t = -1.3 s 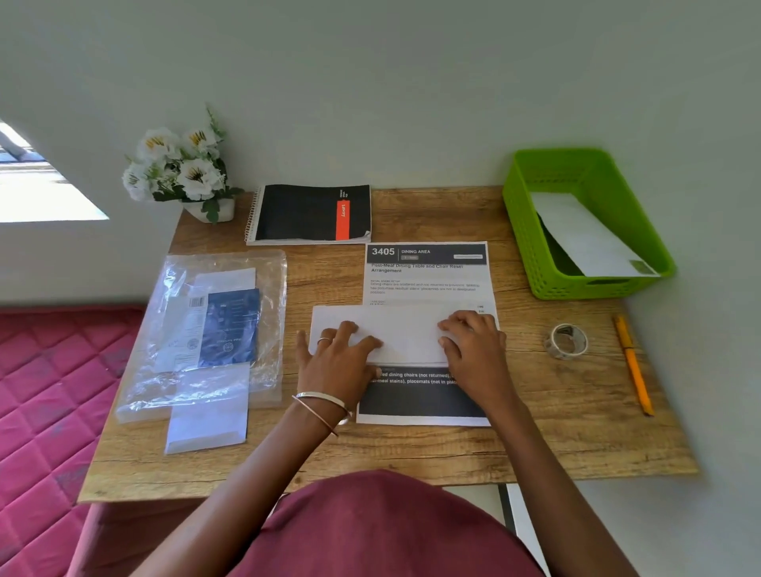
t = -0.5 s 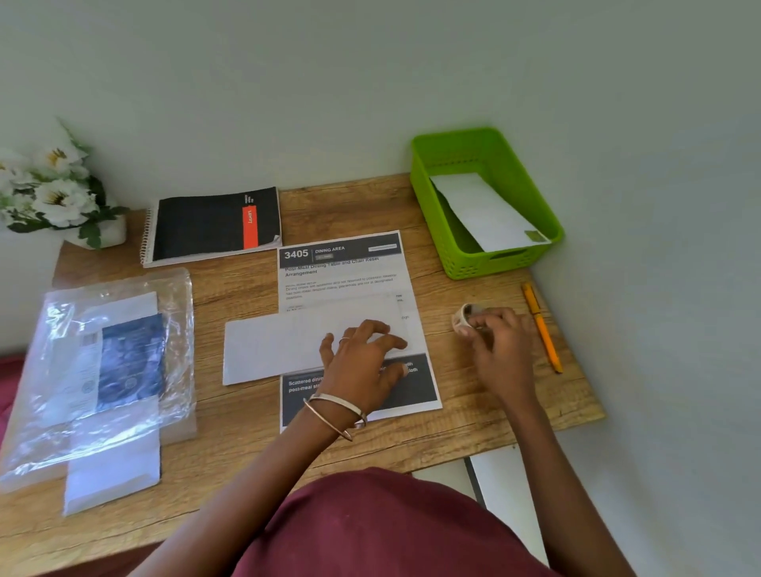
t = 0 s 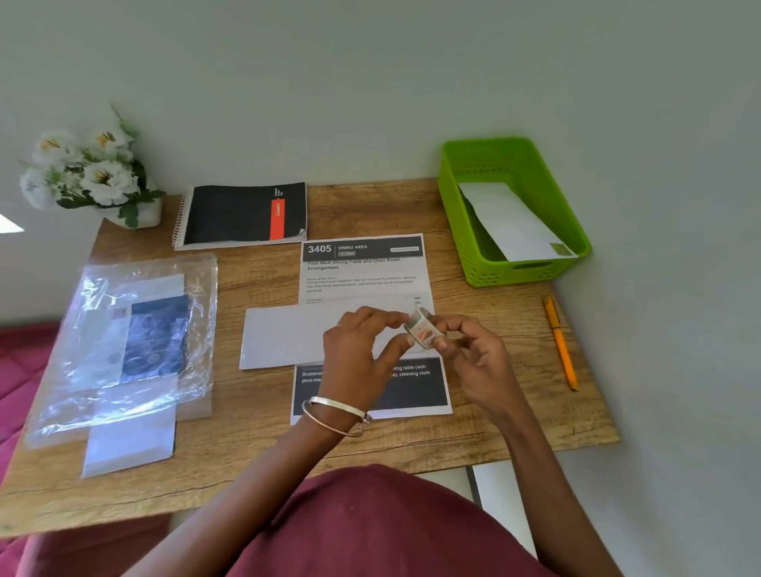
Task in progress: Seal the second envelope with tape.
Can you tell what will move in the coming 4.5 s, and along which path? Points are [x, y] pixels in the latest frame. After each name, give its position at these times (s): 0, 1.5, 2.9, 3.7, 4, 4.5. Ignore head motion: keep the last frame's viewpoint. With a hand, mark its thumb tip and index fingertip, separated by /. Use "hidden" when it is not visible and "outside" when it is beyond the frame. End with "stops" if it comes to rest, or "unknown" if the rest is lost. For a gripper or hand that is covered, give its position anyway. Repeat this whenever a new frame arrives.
small tape roll: [423, 330] [383, 336] [362, 330] [468, 328] [481, 332] [488, 334]
small piece of tape: hidden hidden [334, 337] [342, 328] [350, 332] [363, 348]
left hand: [410, 334]/[407, 317] [356, 329]/[364, 321] [334, 333]/[336, 340] [326, 331]/[335, 335] [335, 334]/[343, 340] [354, 345]/[350, 351]
right hand: [432, 336]/[428, 329] [382, 362]/[380, 327] [352, 355]/[354, 337] [459, 338]/[463, 328] [473, 346]/[480, 327] [355, 330]/[368, 319]

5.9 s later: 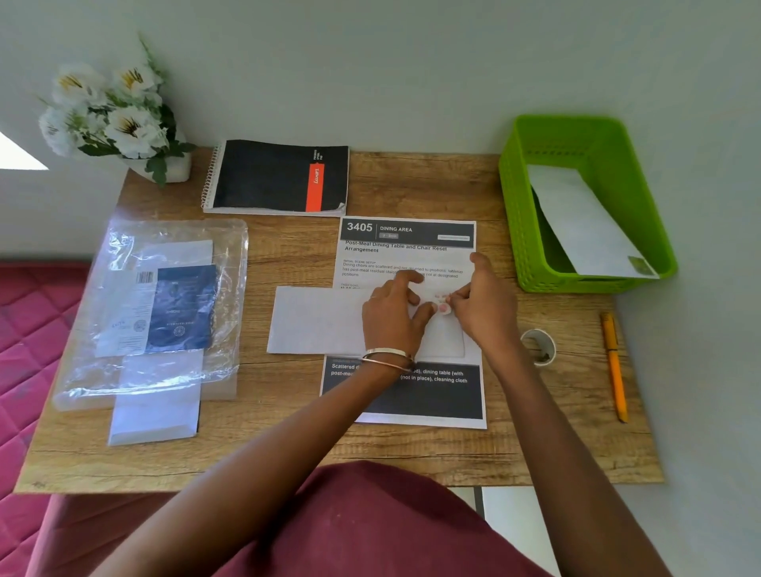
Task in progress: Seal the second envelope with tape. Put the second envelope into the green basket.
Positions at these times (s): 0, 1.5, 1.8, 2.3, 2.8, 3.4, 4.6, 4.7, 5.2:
white envelope: [365, 321] [365, 321] [365, 321] [365, 321] [365, 321] [365, 321] [369, 299] [373, 291] [493, 245]
small piece of tape: [441, 306] [438, 304] [442, 307] [442, 307] [442, 307] [442, 307] [456, 296] [465, 291] [616, 288]
left hand: [433, 303]/[423, 282] [436, 303]/[434, 295] [439, 301]/[435, 291] [440, 301]/[433, 289] [434, 305]/[432, 287] [428, 312]/[425, 289] [284, 275]/[283, 269] [285, 265]/[284, 261] [344, 208]/[357, 212]
right hand: [450, 295]/[468, 255] [449, 289]/[463, 243] [459, 294]/[481, 250] [448, 291]/[481, 261] [446, 289]/[481, 253] [443, 307]/[481, 268] [452, 301]/[461, 311] [458, 298]/[469, 309] [600, 301]/[604, 286]

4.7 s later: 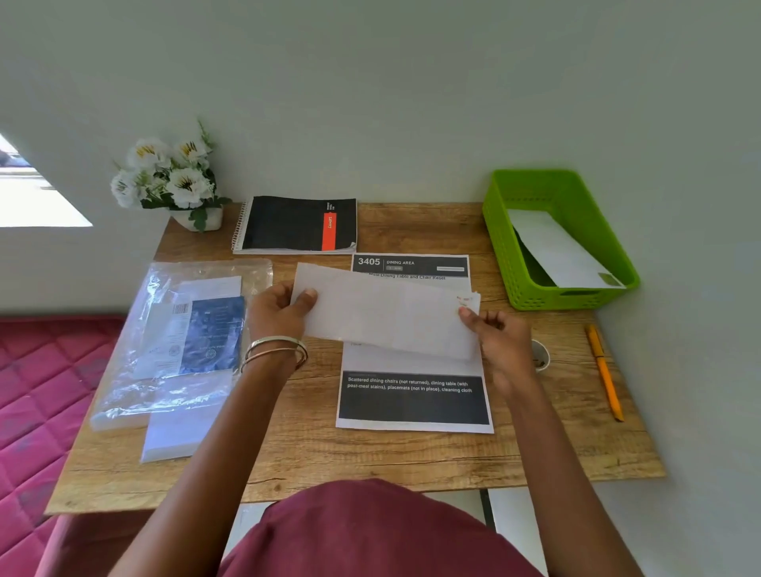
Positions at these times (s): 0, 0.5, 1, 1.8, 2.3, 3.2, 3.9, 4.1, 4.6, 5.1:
white envelope: [385, 310] [485, 263] [582, 245] [569, 248] stops
printed paper sheet: [413, 340] [413, 340] [413, 340] [413, 340] [406, 341] [398, 348] [388, 359] [389, 370] [378, 379] [381, 372]
small piece of tape: [465, 301] [586, 287] [643, 263] [608, 272] stops
left hand: [313, 285]/[311, 283] [365, 234]/[373, 238] [446, 282]/[450, 282] [401, 312]/[399, 304] [368, 344]/[334, 314] [347, 314]/[345, 312] [329, 318]/[329, 302] [312, 301]/[323, 297] [345, 331]/[350, 306] [352, 338]/[349, 302]
right hand: [459, 311]/[470, 321] [576, 297]/[577, 288] [623, 268]/[630, 263] [523, 296]/[525, 298] [439, 358]/[466, 331] [435, 360]/[452, 340] [457, 306]/[453, 295] [465, 309]/[455, 303] [397, 327]/[391, 311] [417, 343]/[436, 305]

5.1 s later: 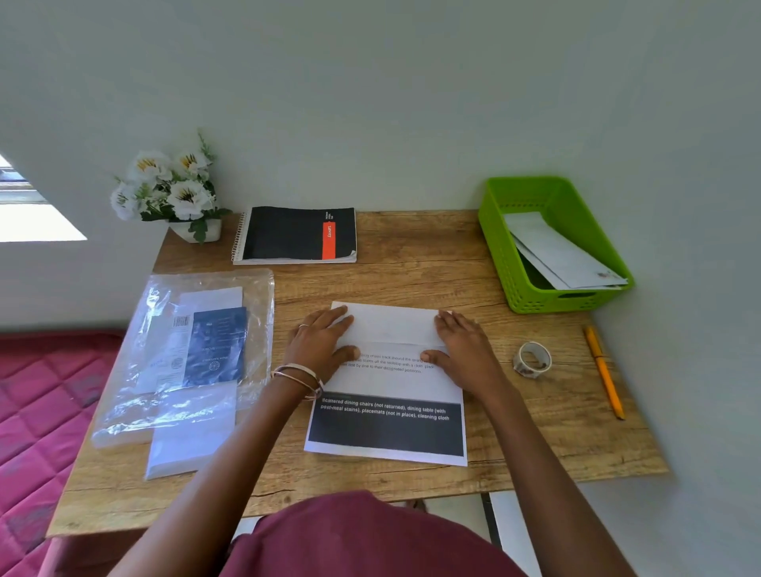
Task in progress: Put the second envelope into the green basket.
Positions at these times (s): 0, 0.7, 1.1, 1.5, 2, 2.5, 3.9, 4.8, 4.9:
printed paper sheet: [385, 378] [395, 348] [392, 328] [395, 330] [395, 331] [394, 330] [398, 325] [401, 332] [401, 335]
left hand: [357, 345]/[352, 310] [346, 346]/[346, 309] [332, 318]/[347, 308] [359, 368]/[342, 307] [358, 370]/[342, 306] [345, 343]/[343, 309] [345, 341]/[354, 315] [323, 310]/[325, 313] [342, 330]/[327, 303]
right hand: [421, 349]/[438, 311] [399, 420]/[395, 382] [407, 346]/[403, 327] [371, 358]/[392, 314] [441, 363]/[446, 333] [414, 390]/[400, 364] [386, 336]/[392, 303] [457, 333]/[462, 328] [455, 339]/[461, 335]

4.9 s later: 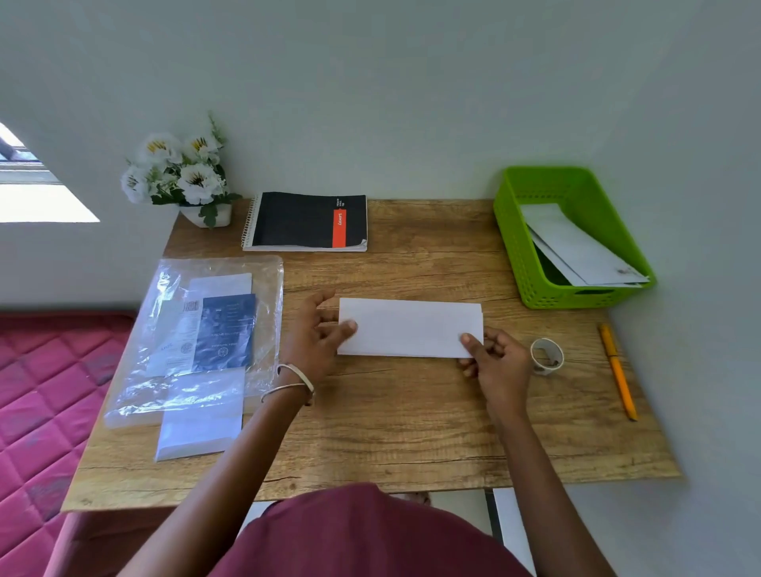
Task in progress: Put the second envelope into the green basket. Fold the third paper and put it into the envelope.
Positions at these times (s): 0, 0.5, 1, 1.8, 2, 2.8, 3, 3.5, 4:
white envelope with yellow flap strip: [209, 362] [209, 362] [209, 362] [209, 362] [209, 362] [185, 389] [130, 410] [229, 318] [337, 340]
left hand: [350, 321]/[336, 293] [361, 349]/[357, 322] [351, 356]/[355, 332] [167, 434]/[179, 414] [167, 437]/[180, 413] [121, 445]/[171, 396] [107, 419]/[137, 397] [201, 394]/[174, 303] [300, 339]/[316, 329]
right hand: [466, 333]/[471, 329] [460, 340]/[477, 318] [458, 345]/[466, 329] [220, 442]/[226, 432] [217, 428]/[230, 427] [159, 463]/[145, 463] [122, 415]/[88, 407] [306, 280]/[283, 249] [411, 313]/[424, 297]

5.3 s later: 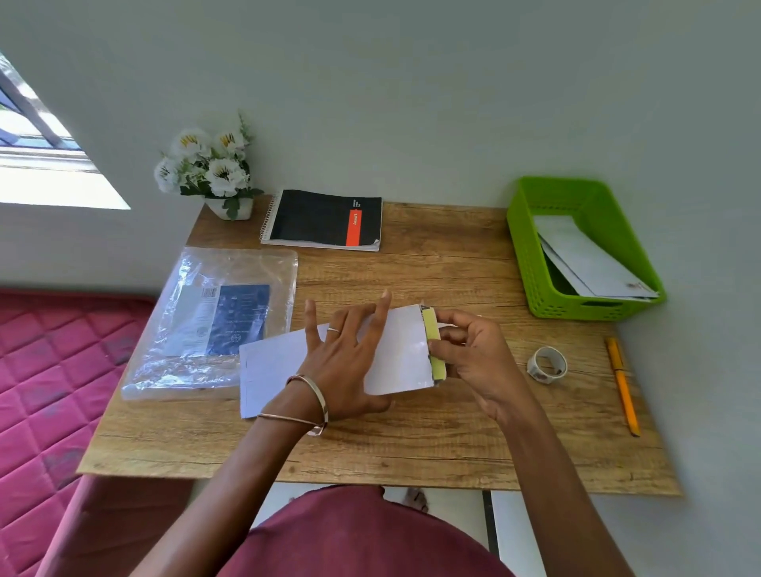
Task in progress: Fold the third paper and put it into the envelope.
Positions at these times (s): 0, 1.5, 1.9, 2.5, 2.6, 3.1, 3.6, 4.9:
printed paper sheet: [421, 332] [421, 332] [421, 332] [421, 332] [421, 332] [420, 336] [424, 318] [445, 323]
white envelope with yellow flap strip: [341, 360] [348, 361] [343, 362] [335, 366] [324, 355] [302, 342] [285, 347] [292, 347]
left hand: [401, 395]/[380, 287] [395, 415]/[389, 302] [393, 400]/[387, 301] [387, 392]/[378, 312] [377, 381]/[362, 308] [356, 362]/[333, 293] [351, 363]/[327, 290] [354, 371]/[328, 289]
right hand: [425, 342]/[420, 313] [421, 353]/[407, 334] [424, 358]/[421, 327] [408, 355]/[447, 314] [417, 336]/[447, 317] [436, 341]/[488, 335] [471, 325]/[480, 326] [497, 315]/[506, 305]

